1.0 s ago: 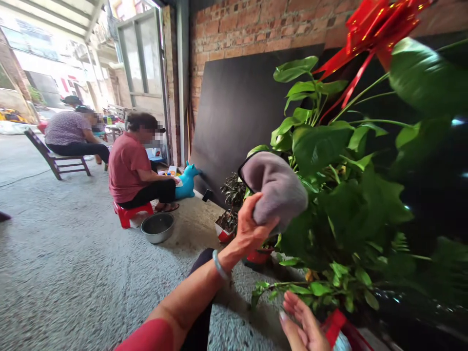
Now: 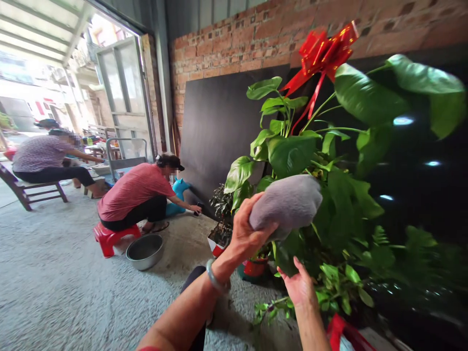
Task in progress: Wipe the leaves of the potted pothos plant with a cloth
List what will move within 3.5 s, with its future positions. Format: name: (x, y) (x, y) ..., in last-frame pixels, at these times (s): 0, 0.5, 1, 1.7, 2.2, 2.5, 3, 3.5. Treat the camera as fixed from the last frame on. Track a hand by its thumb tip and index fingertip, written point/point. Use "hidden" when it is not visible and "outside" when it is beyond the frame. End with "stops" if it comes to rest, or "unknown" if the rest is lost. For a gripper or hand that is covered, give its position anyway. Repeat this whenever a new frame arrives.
gray cloth: (287, 204) (273, 220) (303, 248) (324, 188) (286, 186) (283, 248) (285, 258) (253, 246)
left hand: (273, 226)/(266, 202) (267, 231)/(261, 218) (285, 259)/(288, 234) (304, 219)/(310, 195) (275, 212)/(273, 189) (271, 253)/(276, 229) (271, 257)/(281, 239) (241, 245)/(252, 230)

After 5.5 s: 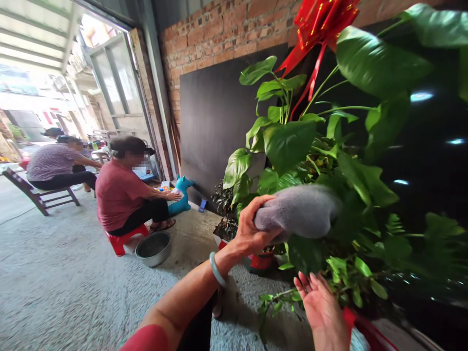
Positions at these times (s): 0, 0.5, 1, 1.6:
gray cloth: (298, 212) (295, 241) (298, 269) (265, 244)
left hand: (284, 230)/(279, 204) (280, 251)/(277, 221) (278, 268)/(280, 239) (257, 252)/(257, 234)
right hand: (310, 273)/(314, 276) (309, 276)/(313, 279) (308, 269)/(306, 273) (318, 273)/(326, 275)

